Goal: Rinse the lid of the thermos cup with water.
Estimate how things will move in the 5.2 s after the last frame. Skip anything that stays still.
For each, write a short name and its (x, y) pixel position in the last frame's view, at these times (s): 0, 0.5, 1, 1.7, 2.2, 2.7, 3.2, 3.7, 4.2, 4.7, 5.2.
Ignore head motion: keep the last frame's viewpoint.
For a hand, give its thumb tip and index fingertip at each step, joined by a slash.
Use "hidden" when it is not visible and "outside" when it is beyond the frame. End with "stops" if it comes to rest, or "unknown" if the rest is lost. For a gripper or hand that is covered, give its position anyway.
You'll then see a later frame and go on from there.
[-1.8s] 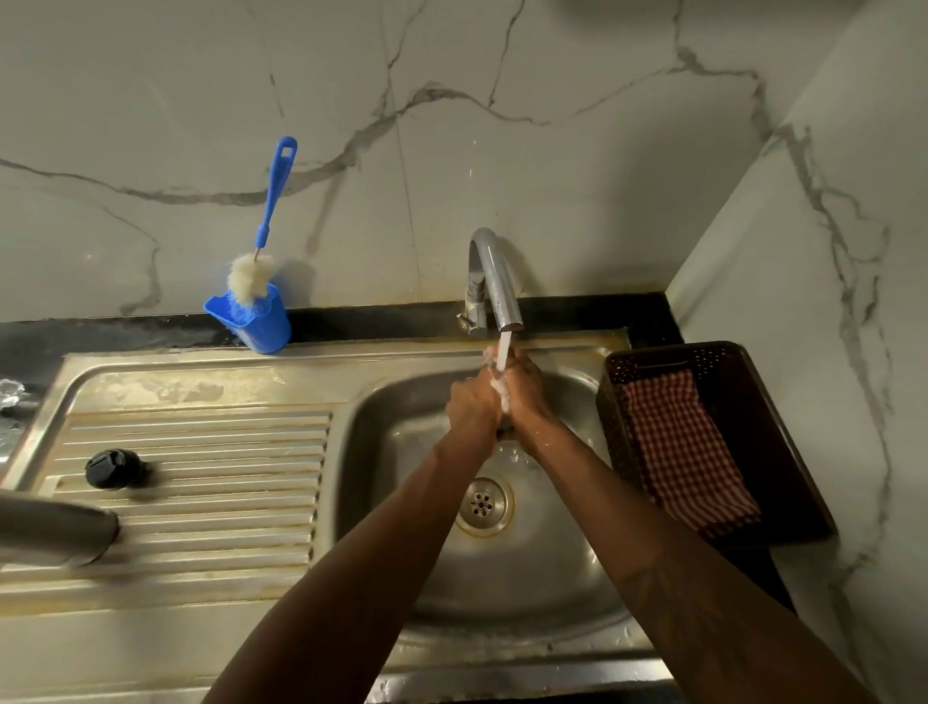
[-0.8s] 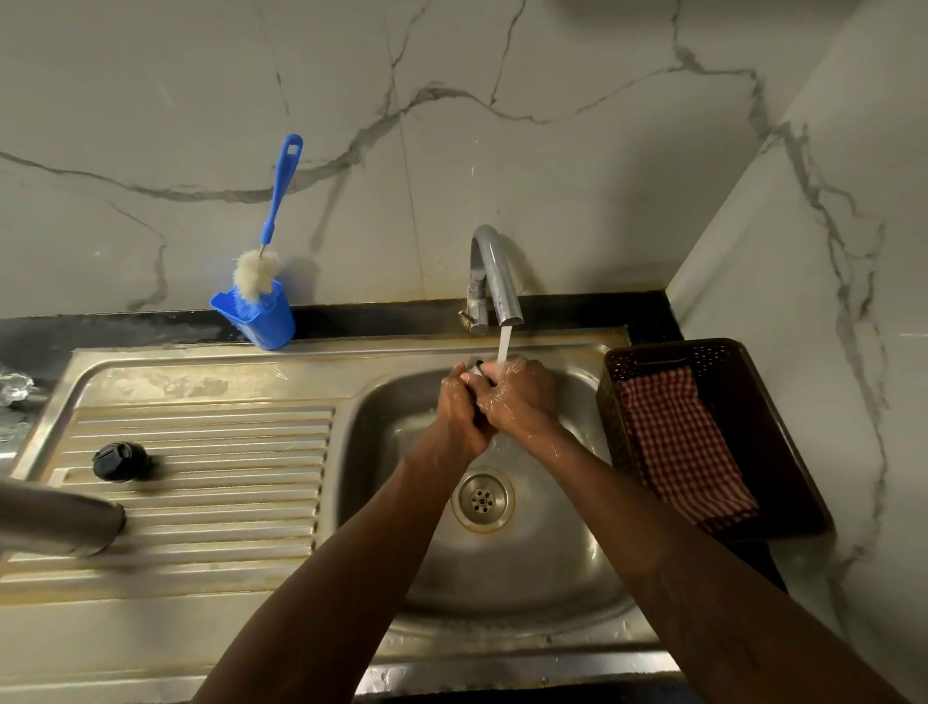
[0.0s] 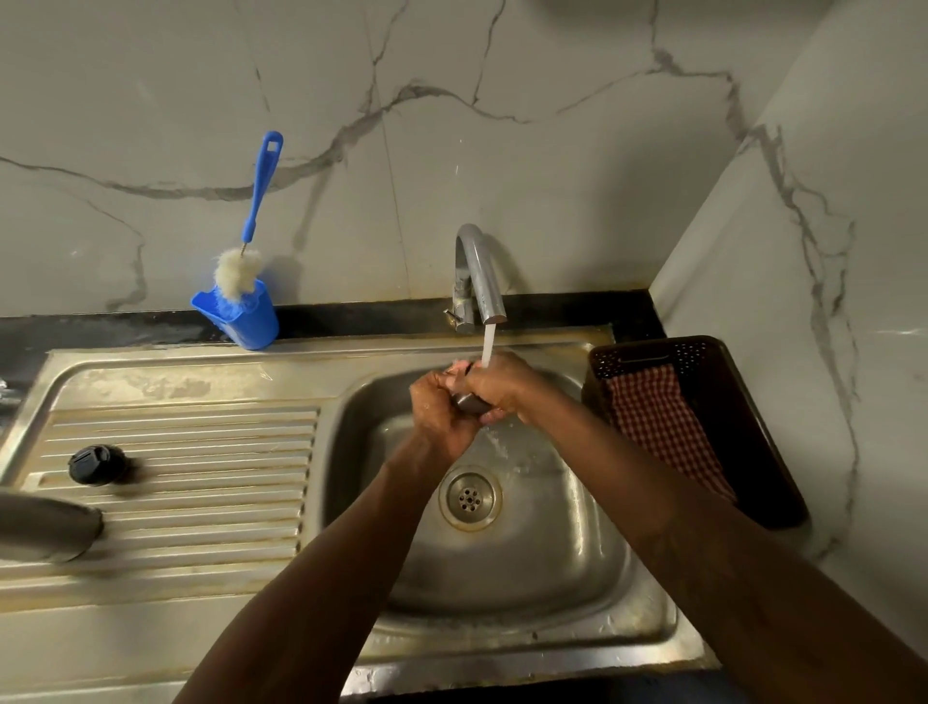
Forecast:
steel thermos cup lid: (470, 396) (473, 394) (468, 388) (476, 379) (471, 382) (469, 381) (471, 377) (480, 389) (475, 373) (494, 388) hidden
left hand: (460, 381)/(493, 380) (480, 371)/(500, 378) (450, 347)/(493, 375) (463, 361)/(493, 354) (472, 359)/(491, 374) (465, 351)/(499, 359) (476, 349)/(499, 367) (470, 351)/(507, 381) (468, 356)/(498, 367) (476, 358)/(490, 357) (497, 337)/(502, 352)
right hand: (452, 383)/(458, 385) (473, 413)/(472, 397) (473, 420)/(466, 413) (462, 360)/(460, 360) (470, 412)/(469, 390) (465, 356)/(461, 365) (469, 406)/(469, 387) (472, 352)/(482, 377) (467, 374)/(474, 393) (484, 354)/(469, 360) (488, 322)/(475, 348)

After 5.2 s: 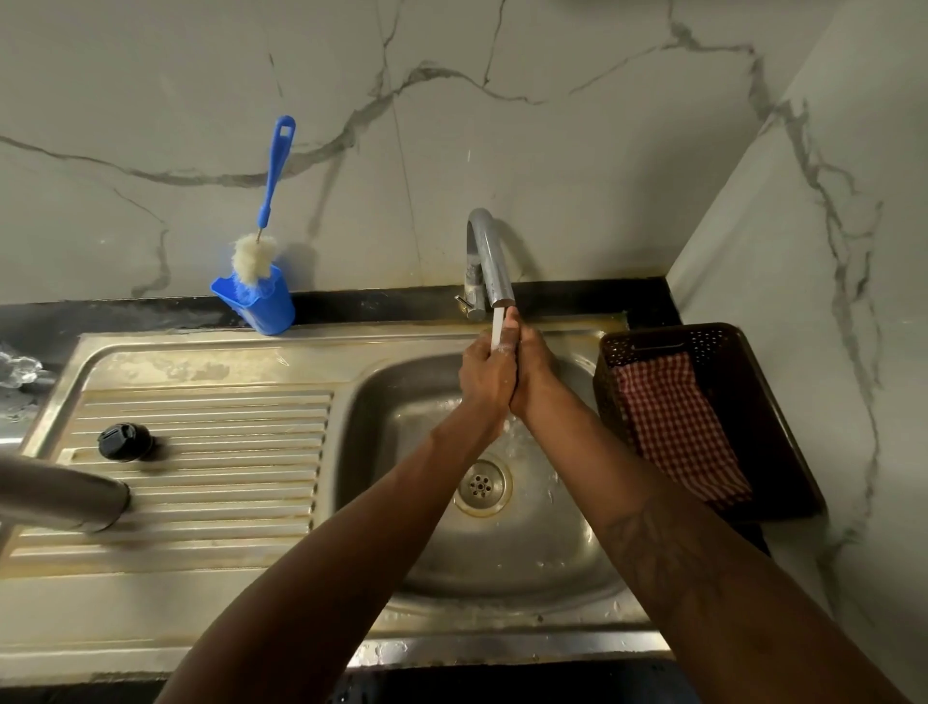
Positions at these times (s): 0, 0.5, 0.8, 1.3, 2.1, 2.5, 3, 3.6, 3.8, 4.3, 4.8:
steel thermos cup lid: hidden hidden hidden (493, 360) (496, 362) (495, 379) (494, 386) (486, 397) (471, 418) (438, 398) (382, 397)
left hand: (507, 323)/(512, 339) (491, 345)/(511, 347) (499, 347)/(504, 336) (478, 330)/(489, 346) (465, 353)/(481, 357) (460, 323)/(475, 321) (469, 350)/(478, 296) (437, 434)/(437, 381) (420, 472)/(419, 434) (366, 454)/(369, 409) (312, 482)/(312, 438)
right hand: (498, 308)/(486, 335) (507, 316)/(499, 333) (511, 342)/(490, 342) (484, 330)/(479, 346) (469, 385)/(486, 351) (472, 405)/(488, 365) (466, 407)/(499, 370) (467, 413)/(493, 376) (447, 445)/(476, 407) (431, 447)/(454, 409) (357, 440)/(385, 383)

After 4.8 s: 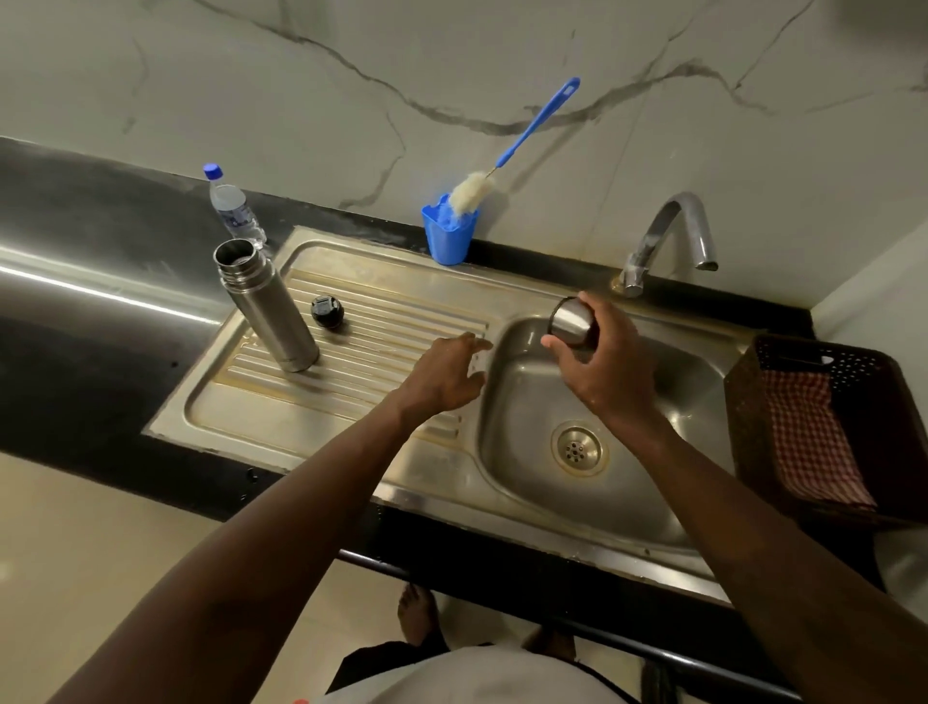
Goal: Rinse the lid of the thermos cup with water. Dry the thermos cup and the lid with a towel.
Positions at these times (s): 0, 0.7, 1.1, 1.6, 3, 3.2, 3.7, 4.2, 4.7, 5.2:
steel thermos cup lid: (571, 321) (409, 310) (361, 292) (350, 287) stops
red checkered towel: (811, 440) (811, 440) (811, 440) (811, 440) (811, 440) (811, 440) (808, 415) (819, 337) (629, 344) (402, 345)
left hand: (482, 378)/(485, 346) (371, 363)/(365, 338) (359, 362)/(355, 340) (356, 357)/(353, 338) (675, 404)/(662, 339) (752, 402)/(752, 346) (793, 421)/(802, 396) (805, 313)/(770, 320) (585, 276)/(585, 281) (437, 269)/(437, 243)
right hand: (546, 347)/(579, 309) (388, 332)/(409, 295) (361, 306)/(351, 265) (360, 310)/(353, 254) (733, 352)/(733, 346) (798, 370)/(799, 372) (778, 409)/(801, 407) (873, 324)/(836, 308) (653, 301)/(622, 293) (428, 301)/(388, 312)

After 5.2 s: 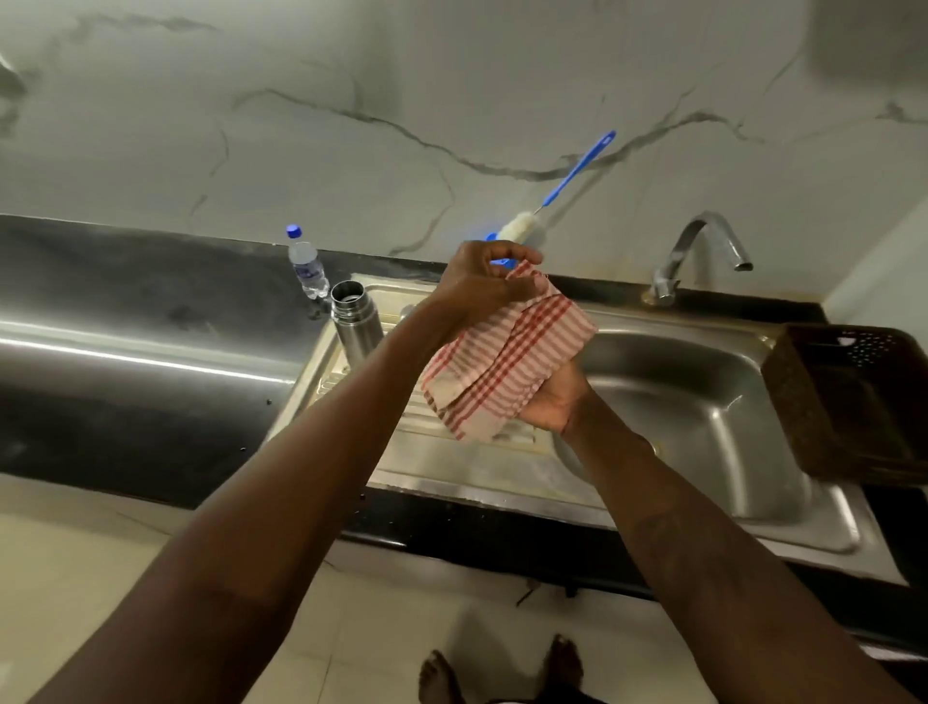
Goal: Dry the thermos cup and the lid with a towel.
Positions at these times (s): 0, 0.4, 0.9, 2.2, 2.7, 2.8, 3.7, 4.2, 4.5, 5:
red checkered towel: (508, 353) (456, 346) (409, 329) (585, 262) (693, 244) (715, 265) (746, 275) (795, 199) (798, 193) (853, 148)
steel thermos body: (358, 325) (358, 325) (364, 339) (478, 245) (528, 273) (524, 253) (542, 257) (534, 238) (541, 246) (536, 220)
left hand: (541, 285)/(533, 265) (435, 284)/(420, 256) (384, 331)/(325, 287) (462, 204)/(495, 219) (569, 198)/(551, 227) (567, 197)/(543, 225) (553, 193)/(577, 218) (619, 187)/(573, 225) (598, 206)/(604, 214) (598, 185)/(599, 194)
right hand: (527, 314)/(481, 330) (505, 309)/(460, 315) (471, 299)/(422, 305) (521, 257)/(518, 247) (586, 247)/(575, 228) (600, 261)/(584, 246) (641, 242)/(593, 281) (657, 226)/(639, 229) (704, 189)/(640, 213) (690, 195)/(673, 180)

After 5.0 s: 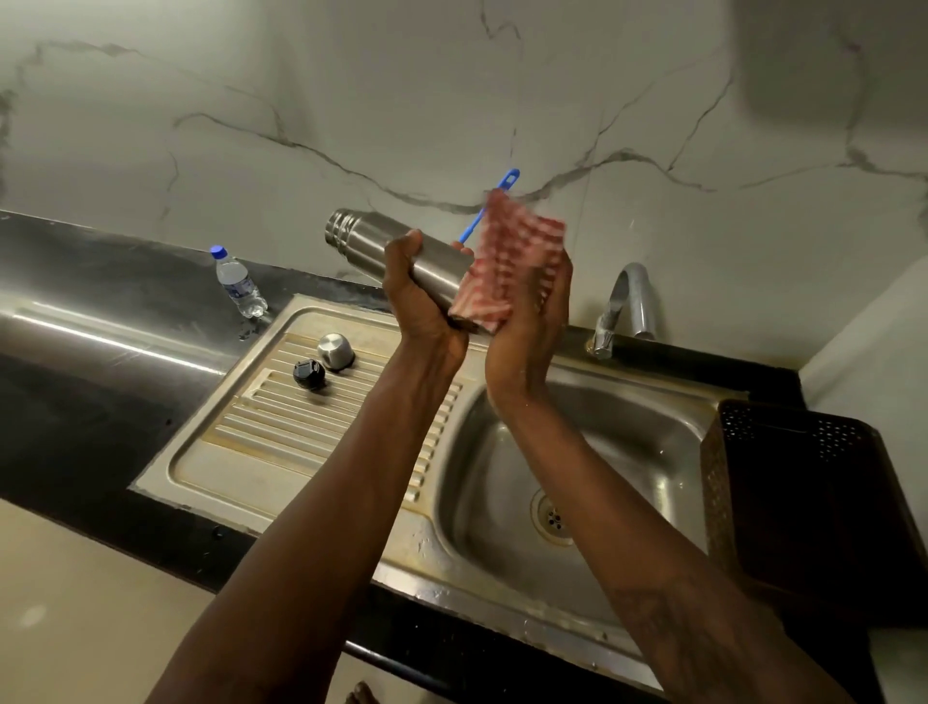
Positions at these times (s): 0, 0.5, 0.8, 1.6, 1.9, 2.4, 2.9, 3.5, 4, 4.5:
red checkered towel: (510, 258) (537, 257) (507, 273) (518, 272) (511, 290) (503, 287) (520, 296) (544, 273) (581, 362) (592, 411)
steel thermos body: (416, 264) (468, 318) (471, 372) (456, 348) (461, 373) (471, 342) (471, 388) (493, 374) (453, 360) (481, 404)
left hand: (432, 240)/(452, 246) (495, 309)/(482, 299) (514, 359)/(512, 343) (498, 346)/(478, 320) (500, 371)/(484, 349) (487, 350)/(465, 328) (514, 384)/(517, 365) (536, 376)/(538, 357) (476, 389)/(492, 346) (505, 406)/(512, 378)
right hand: (527, 259)/(519, 239) (558, 233)/(517, 233) (485, 249)/(482, 258) (516, 245)/(521, 273) (499, 257)/(517, 283) (500, 255)/(508, 278) (513, 265)/(512, 283) (541, 238)/(532, 245) (586, 328)/(590, 347) (601, 379)/(592, 398)

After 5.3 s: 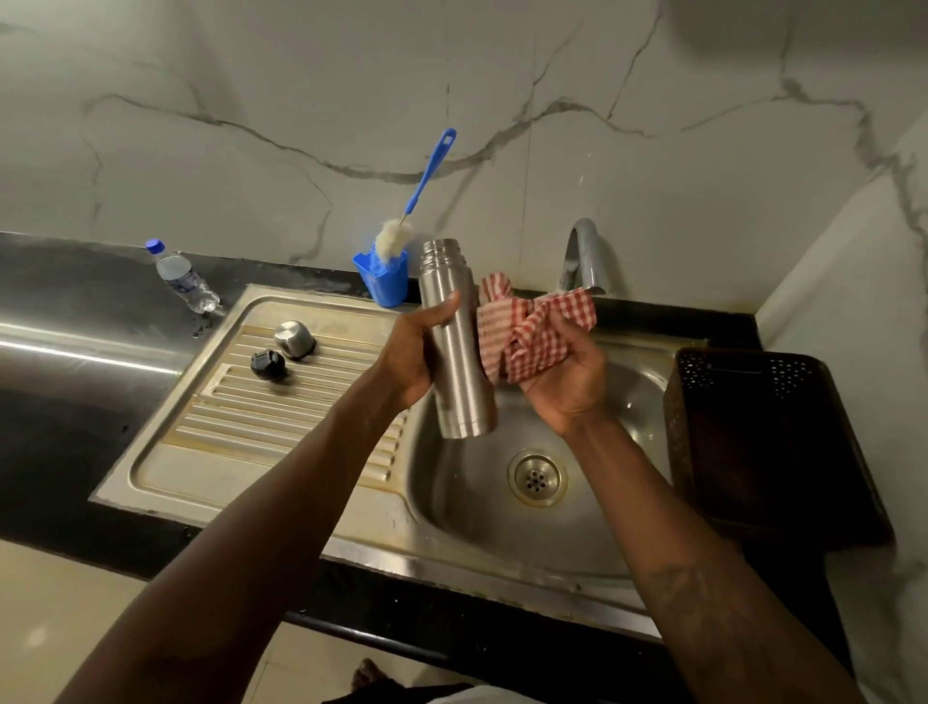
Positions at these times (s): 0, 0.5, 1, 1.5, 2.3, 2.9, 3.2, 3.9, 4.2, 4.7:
red checkered towel: (529, 328) (428, 293) (385, 298) (376, 305) (403, 273) (365, 273) (385, 264) (370, 286) (363, 283) (409, 234)
steel thermos body: (455, 340) (425, 315) (379, 305) (366, 290) (322, 253) (356, 258) (376, 283) (342, 287) (345, 291) (358, 287)
left hand: (459, 302)/(473, 311) (411, 244)/(431, 269) (337, 226)/(385, 247) (386, 246)/(382, 249) (288, 191)/(307, 199) (337, 219)/(378, 234) (328, 238)/(378, 257) (243, 173)/(344, 215) (255, 185)/(351, 232) (391, 277)/(407, 298)
right hand: (541, 312)/(515, 311) (394, 237)/(395, 246) (311, 263)/(357, 291) (329, 306)/(397, 262) (341, 248)/(386, 258) (315, 191)/(341, 237) (333, 208)/(357, 243) (313, 247)/(338, 251) (325, 240)/(348, 245) (420, 175)/(402, 234)

